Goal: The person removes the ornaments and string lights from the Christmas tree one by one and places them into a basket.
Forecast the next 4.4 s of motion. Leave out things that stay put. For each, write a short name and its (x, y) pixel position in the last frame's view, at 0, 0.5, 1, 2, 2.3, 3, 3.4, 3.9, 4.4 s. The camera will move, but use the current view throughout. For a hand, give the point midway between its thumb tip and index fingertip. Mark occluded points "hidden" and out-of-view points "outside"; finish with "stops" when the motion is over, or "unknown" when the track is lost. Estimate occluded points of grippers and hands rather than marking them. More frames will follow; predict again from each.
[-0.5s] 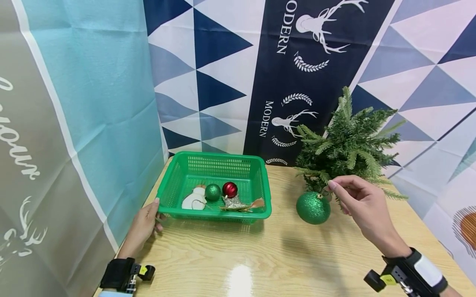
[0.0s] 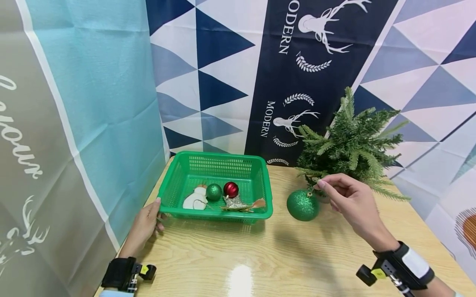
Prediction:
large green glitter ball ornament: (303, 205) (297, 205) (291, 203) (283, 200) (276, 199) (268, 198) (264, 197) (257, 195) (247, 201)
right hand: (328, 185) (320, 184) (312, 183) (302, 181) (298, 180) (289, 179) (283, 178) (274, 179) (267, 195)

